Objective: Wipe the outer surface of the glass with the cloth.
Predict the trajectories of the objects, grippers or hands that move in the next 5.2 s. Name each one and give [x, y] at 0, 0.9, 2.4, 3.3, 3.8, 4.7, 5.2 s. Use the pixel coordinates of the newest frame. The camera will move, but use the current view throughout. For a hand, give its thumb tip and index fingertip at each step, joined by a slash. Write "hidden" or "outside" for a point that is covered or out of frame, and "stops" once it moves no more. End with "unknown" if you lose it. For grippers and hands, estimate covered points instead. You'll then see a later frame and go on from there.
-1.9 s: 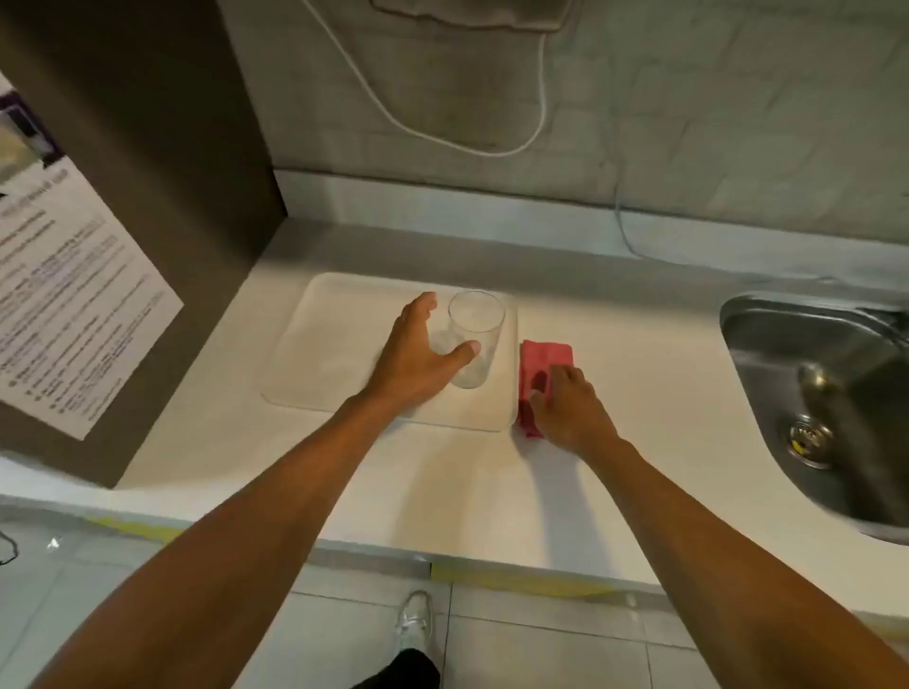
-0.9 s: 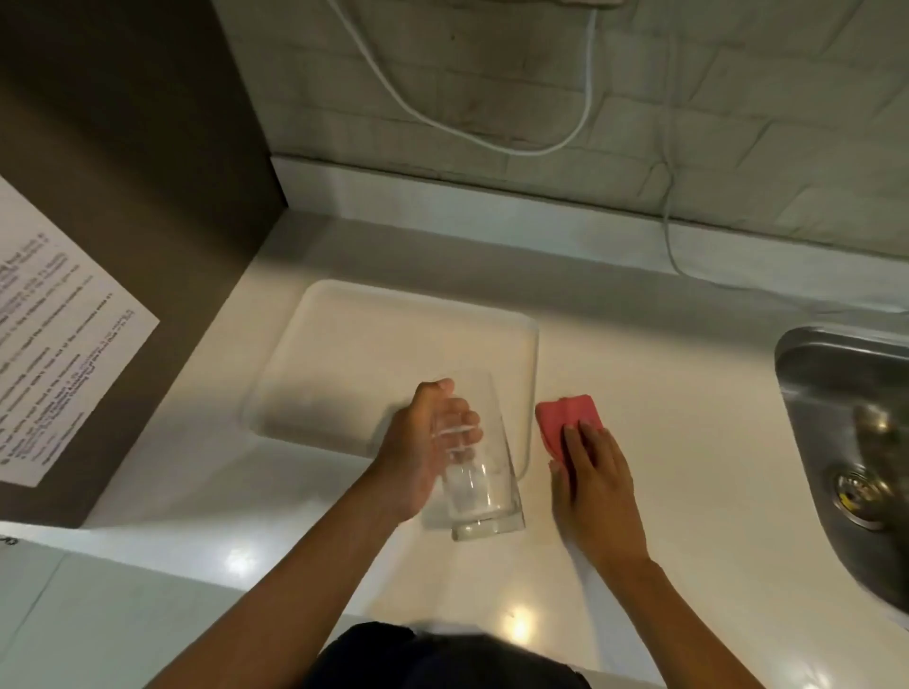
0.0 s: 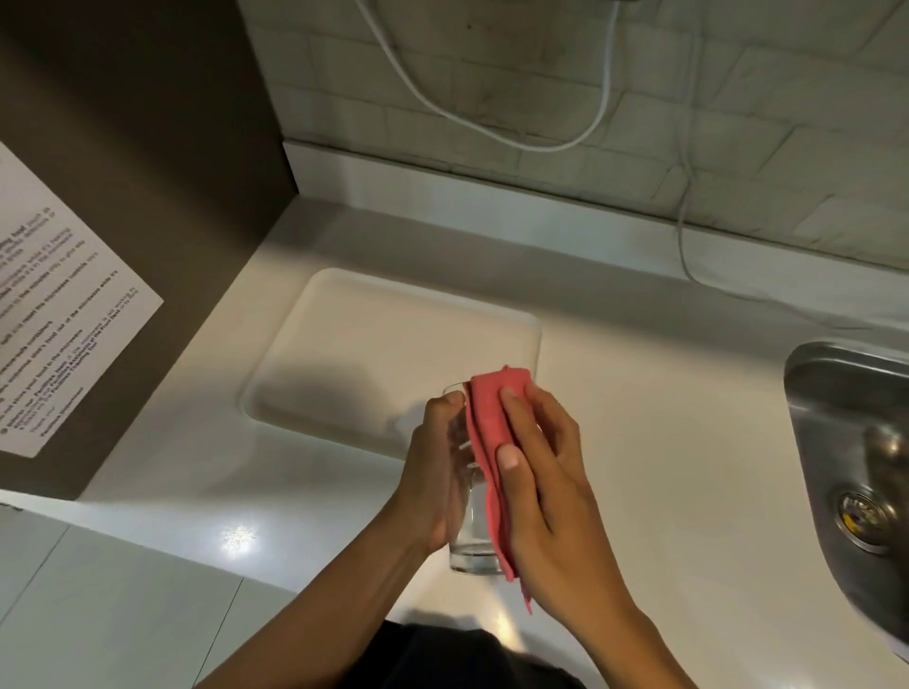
clear drinking glass: [474, 480] [476, 489] [461, 488] [451, 449] [453, 444] [454, 449] [444, 438]
pink cloth: [497, 455] [487, 430] [479, 468] [480, 497] [466, 465] [469, 465] [484, 496]
left hand: [457, 394]/[497, 411] [453, 397]/[497, 409] [436, 402]/[491, 416] [416, 370]/[468, 391] [416, 370]/[469, 393] [425, 375]/[472, 401] [409, 367]/[460, 388]
right hand: [510, 451]/[507, 388] [493, 467]/[483, 398] [486, 460]/[471, 402] [490, 496]/[465, 438] [479, 498]/[458, 432] [483, 497]/[463, 435] [491, 504]/[469, 451]

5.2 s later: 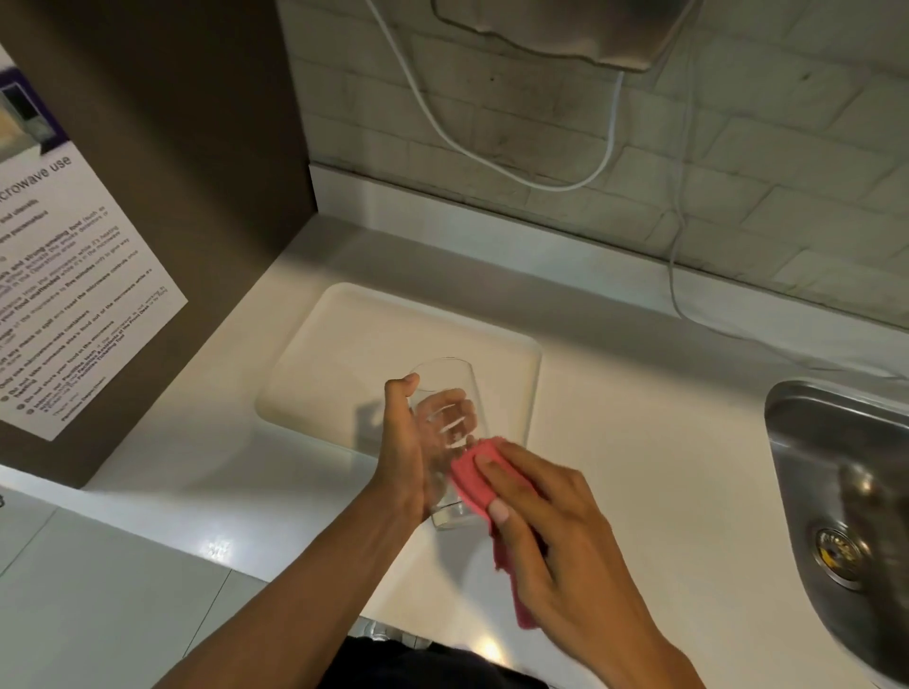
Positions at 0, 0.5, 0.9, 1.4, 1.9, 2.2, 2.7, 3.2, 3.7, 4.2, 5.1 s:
clear drinking glass: [450, 443] [457, 450] [466, 440] [490, 475] [491, 473] [479, 463] [478, 473] [457, 450] [465, 460] [449, 444] [443, 427]
pink cloth: [489, 497] [484, 471] [481, 457] [526, 449] [512, 438] [500, 430] [503, 426] [465, 450] [488, 446] [470, 474] [466, 456]
left hand: [422, 375]/[467, 398] [430, 379]/[463, 407] [450, 357]/[471, 397] [477, 379]/[516, 412] [465, 376]/[515, 401] [444, 372]/[501, 394] [436, 378]/[493, 406] [421, 365]/[483, 400] [434, 373]/[491, 409] [419, 360]/[471, 399] [410, 352]/[461, 391]
right hand: [498, 499]/[479, 451] [494, 486]/[478, 435] [492, 498]/[483, 431] [540, 426]/[534, 373] [507, 470]/[499, 412] [498, 463]/[495, 401] [503, 443]/[499, 382] [473, 485]/[454, 426] [492, 454]/[481, 399] [469, 497]/[459, 436] [465, 471]/[456, 422]

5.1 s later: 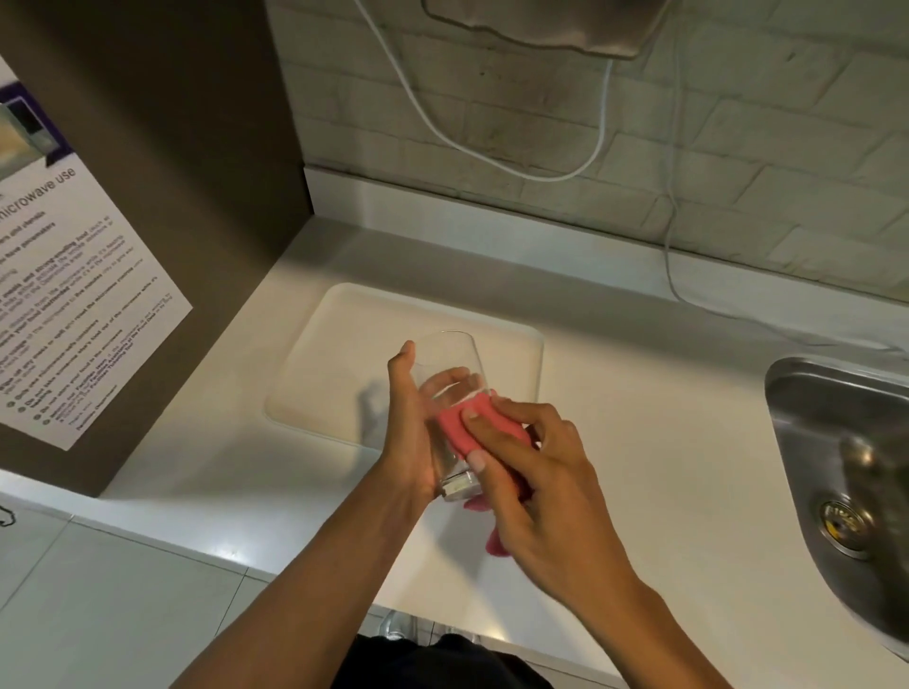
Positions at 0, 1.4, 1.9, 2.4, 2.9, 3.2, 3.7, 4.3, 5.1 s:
clear drinking glass: [453, 416] [453, 422] [462, 418] [477, 438] [475, 443] [478, 449] [468, 444] [471, 444] [478, 444]
pink cloth: [480, 440] [491, 479] [505, 455] [511, 447] [509, 432] [519, 443] [502, 455] [494, 395] [502, 416]
left hand: [417, 345]/[469, 381] [416, 349]/[467, 384] [417, 343]/[466, 387] [465, 366]/[486, 406] [453, 368]/[506, 397] [452, 375]/[509, 397] [442, 375]/[495, 391] [442, 378]/[505, 392] [437, 368]/[500, 390]
right hand: [479, 455]/[468, 408] [493, 486]/[475, 443] [486, 456]/[511, 388] [509, 430]/[526, 377] [511, 405]/[527, 352] [521, 406]/[523, 356] [503, 439]/[499, 379] [505, 414]/[498, 363] [499, 424]/[492, 372]

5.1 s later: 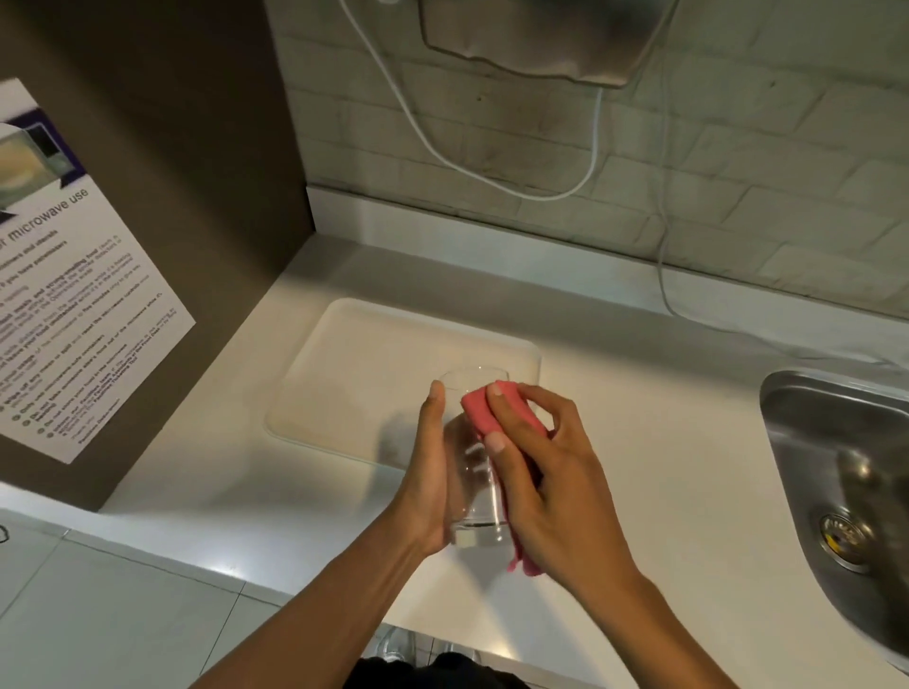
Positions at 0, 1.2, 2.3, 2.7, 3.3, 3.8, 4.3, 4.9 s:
clear drinking glass: [476, 457] [468, 419] [470, 424] [479, 430] [466, 428] [479, 436] [475, 444] [481, 449]
pink cloth: [500, 429] [488, 454] [502, 467] [508, 443] [501, 473] [513, 445] [501, 442] [507, 438]
left hand: [435, 382]/[497, 403] [441, 357]/[486, 403] [444, 362]/[491, 406] [451, 371]/[500, 412] [434, 369]/[481, 407] [443, 373]/[492, 408] [470, 371]/[491, 413] [446, 376]/[496, 408]
right hand: [497, 437]/[490, 385] [491, 454]/[479, 412] [507, 444]/[489, 406] [515, 433]/[502, 391] [504, 469]/[487, 426] [517, 440]/[503, 399] [487, 471]/[489, 410] [505, 459]/[495, 404]

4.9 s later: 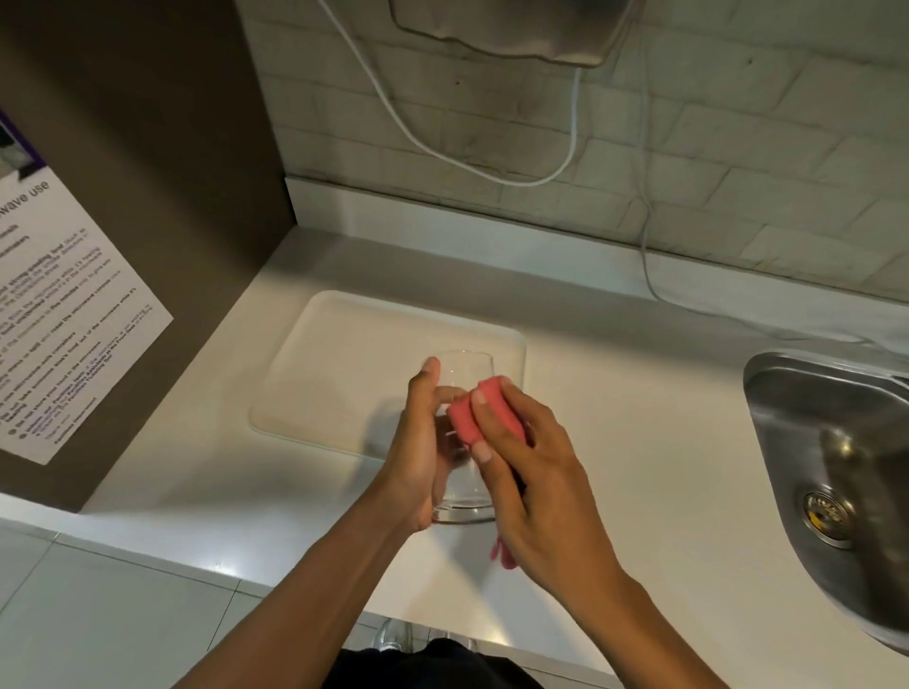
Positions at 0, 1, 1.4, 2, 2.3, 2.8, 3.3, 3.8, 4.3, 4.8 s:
clear drinking glass: [463, 436] [458, 444] [459, 440] [452, 418] [449, 420] [436, 393] [436, 405] [445, 410] [459, 422] [473, 436]
pink cloth: [486, 423] [469, 415] [478, 411] [468, 381] [472, 405] [469, 426] [482, 464] [488, 474] [485, 443] [496, 418]
left hand: [426, 364]/[479, 396] [429, 371]/[486, 388] [418, 368]/[479, 389] [412, 352]/[480, 372] [406, 356]/[470, 386] [389, 335]/[454, 372] [390, 345]/[446, 383] [398, 350]/[465, 383] [431, 357]/[462, 395] [438, 364]/[488, 397]
right hand: [483, 445]/[474, 390] [467, 449]/[452, 394] [476, 424]/[462, 378] [470, 405]/[458, 358] [482, 406]/[472, 366] [466, 447]/[454, 393] [489, 430]/[466, 396] [494, 447]/[478, 408] [481, 468]/[479, 414] [495, 428]/[484, 379]

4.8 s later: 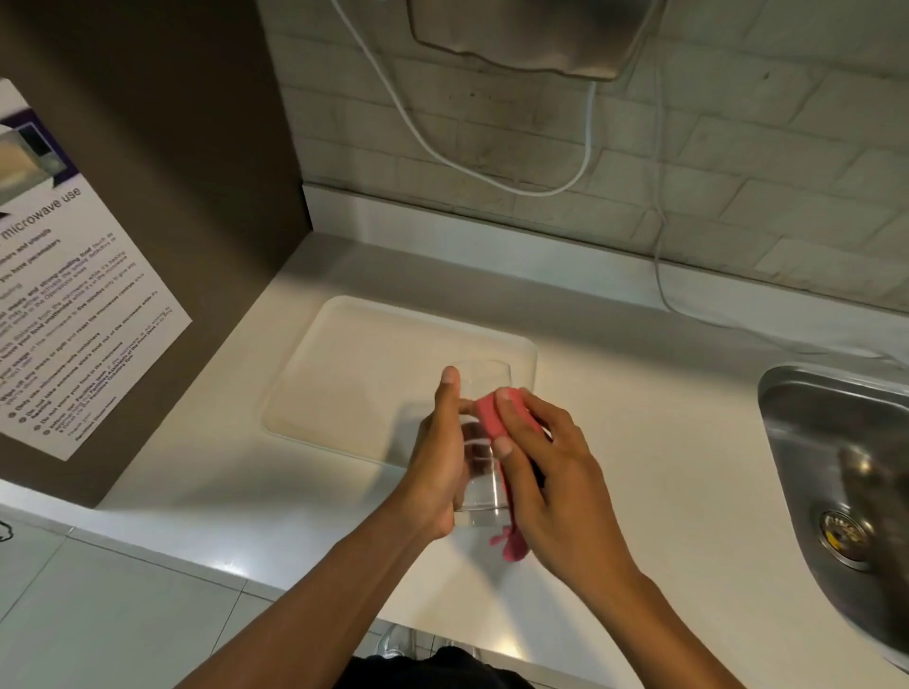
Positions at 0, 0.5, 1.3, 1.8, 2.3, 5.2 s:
clear drinking glass: [483, 443] [501, 454] [481, 436] [456, 413] [464, 422] hidden
pink cloth: [507, 426] [511, 380] [503, 398] [490, 469] [495, 450] hidden
left hand: [449, 371]/[499, 405] [474, 385]/[516, 418] [447, 369]/[512, 406] [416, 356]/[474, 398] [420, 361]/[484, 408] unknown
right hand: [505, 436]/[495, 387] [514, 391]/[509, 350] [504, 417]/[493, 371] [487, 479]/[468, 427] [500, 431]/[478, 397] unknown

